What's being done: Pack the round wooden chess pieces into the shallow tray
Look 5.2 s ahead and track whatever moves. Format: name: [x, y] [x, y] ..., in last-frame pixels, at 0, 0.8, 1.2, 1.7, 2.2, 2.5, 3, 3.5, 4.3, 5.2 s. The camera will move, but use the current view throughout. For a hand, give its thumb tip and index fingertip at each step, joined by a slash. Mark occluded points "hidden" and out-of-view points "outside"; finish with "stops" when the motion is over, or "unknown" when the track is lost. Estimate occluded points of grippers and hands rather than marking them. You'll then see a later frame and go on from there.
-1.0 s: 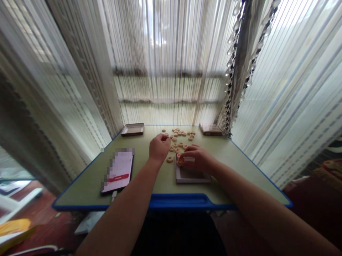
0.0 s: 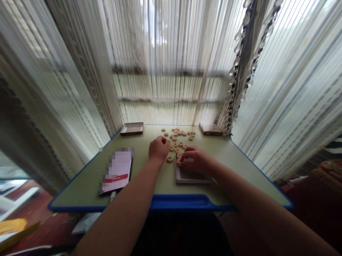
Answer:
round wooden chess piece: hidden hidden [185, 133] [195, 158] [190, 164] [190, 166] [185, 170] [181, 171] stops
left hand: [167, 141]/[167, 143] [168, 141]/[168, 142] [169, 140]/[169, 142] [169, 141]/[169, 142] [173, 148]/[173, 148] [176, 150]/[175, 151] [174, 149]/[175, 148] [175, 149]/[175, 150] [176, 144]/[175, 151] [171, 140]/[171, 147]
right hand: [180, 164]/[181, 162] [188, 138]/[185, 136] [183, 135]/[184, 134] [195, 161]/[193, 157] [192, 169]/[190, 165] [191, 169]/[192, 165] [187, 174]/[188, 170] [185, 173]/[184, 173] [184, 179]/[177, 174] [195, 158]/[193, 158]

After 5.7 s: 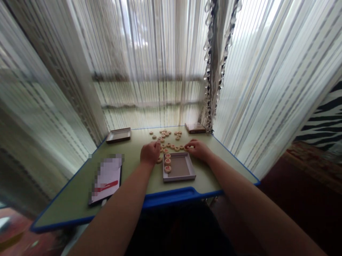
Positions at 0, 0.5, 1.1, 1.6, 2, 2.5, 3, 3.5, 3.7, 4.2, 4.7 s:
round wooden chess piece: hidden hidden [177, 148] [177, 148] [174, 147] [170, 162] [168, 167] stops
left hand: [159, 141]/[160, 148] [148, 142]/[153, 147] [152, 138]/[158, 145] [153, 137]/[158, 145] [154, 136]/[159, 146] [158, 138]/[161, 147] [160, 139]/[163, 148] [161, 140]/[163, 147] [161, 140]/[163, 147] [155, 138]/[160, 145] [149, 136]/[155, 143]
right hand: [188, 148]/[185, 146] [189, 149]/[188, 148] [186, 150]/[184, 149] [186, 146]/[184, 145] [172, 147]/[173, 144] [171, 166]/[167, 160] [169, 168]/[167, 166] [169, 170]/[167, 169] [169, 169]/[167, 169] [169, 144]/[166, 142] [168, 138]/[165, 137]

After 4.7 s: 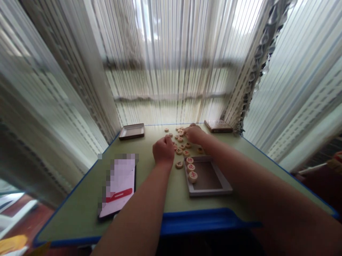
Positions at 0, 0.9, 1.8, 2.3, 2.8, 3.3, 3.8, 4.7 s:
shallow cardboard tray: [207, 176] [207, 176] [207, 176] [207, 176] [207, 176] [207, 176] [203, 178] [199, 172]
round wooden chess piece: [186, 133] [196, 185] [197, 189] [196, 188] [195, 189] [193, 188] [190, 185] [190, 185]
left hand: [167, 135]/[172, 143] [176, 138]/[176, 146] [182, 139]/[180, 147] [182, 139]/[180, 147] [181, 139]/[179, 147] [182, 140]/[179, 147] [181, 140]/[179, 147] [175, 137]/[174, 145]
right hand: [186, 137]/[183, 136] [200, 191]/[201, 189] [205, 198]/[202, 196] [205, 197]/[201, 198] [204, 199]/[200, 198] [205, 198]/[199, 198] [210, 199]/[208, 158] [210, 172]/[206, 157]

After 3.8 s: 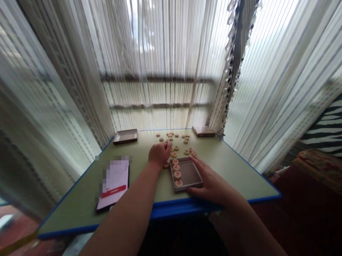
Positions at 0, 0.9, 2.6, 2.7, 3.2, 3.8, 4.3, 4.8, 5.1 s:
left hand: [170, 143]/[168, 149] [165, 140]/[164, 148] [151, 147]/[151, 139] [152, 147]/[153, 140] [154, 148]/[155, 142] stops
right hand: [191, 190]/[190, 156] [192, 168]/[190, 157] [176, 134]/[177, 136] [176, 134]/[177, 137] [175, 135]/[175, 137] [179, 141]/[175, 139] [179, 143]/[172, 139] [177, 144]/[174, 141] [178, 141]/[175, 139]

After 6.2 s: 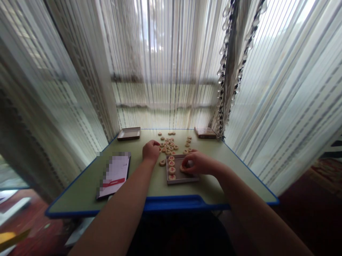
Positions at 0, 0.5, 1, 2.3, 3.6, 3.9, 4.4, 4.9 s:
round wooden chess piece: [183, 168] [174, 170] [172, 175] stops
right hand: [184, 170]/[183, 168] [174, 177]/[173, 175] [175, 179]/[173, 179] [177, 171]/[174, 170] [174, 165]/[173, 165] [176, 164]/[176, 164] [175, 162]/[172, 160] [178, 161]/[175, 159]

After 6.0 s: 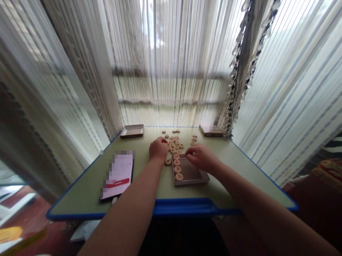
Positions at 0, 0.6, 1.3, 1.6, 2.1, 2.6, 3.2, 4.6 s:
right hand: [189, 155]/[186, 158] [176, 143]/[172, 143] [187, 145]/[181, 143] [188, 142]/[183, 140] [196, 128]/[192, 136] [201, 135]/[199, 134] [199, 140]/[196, 138] [176, 133]/[174, 132]

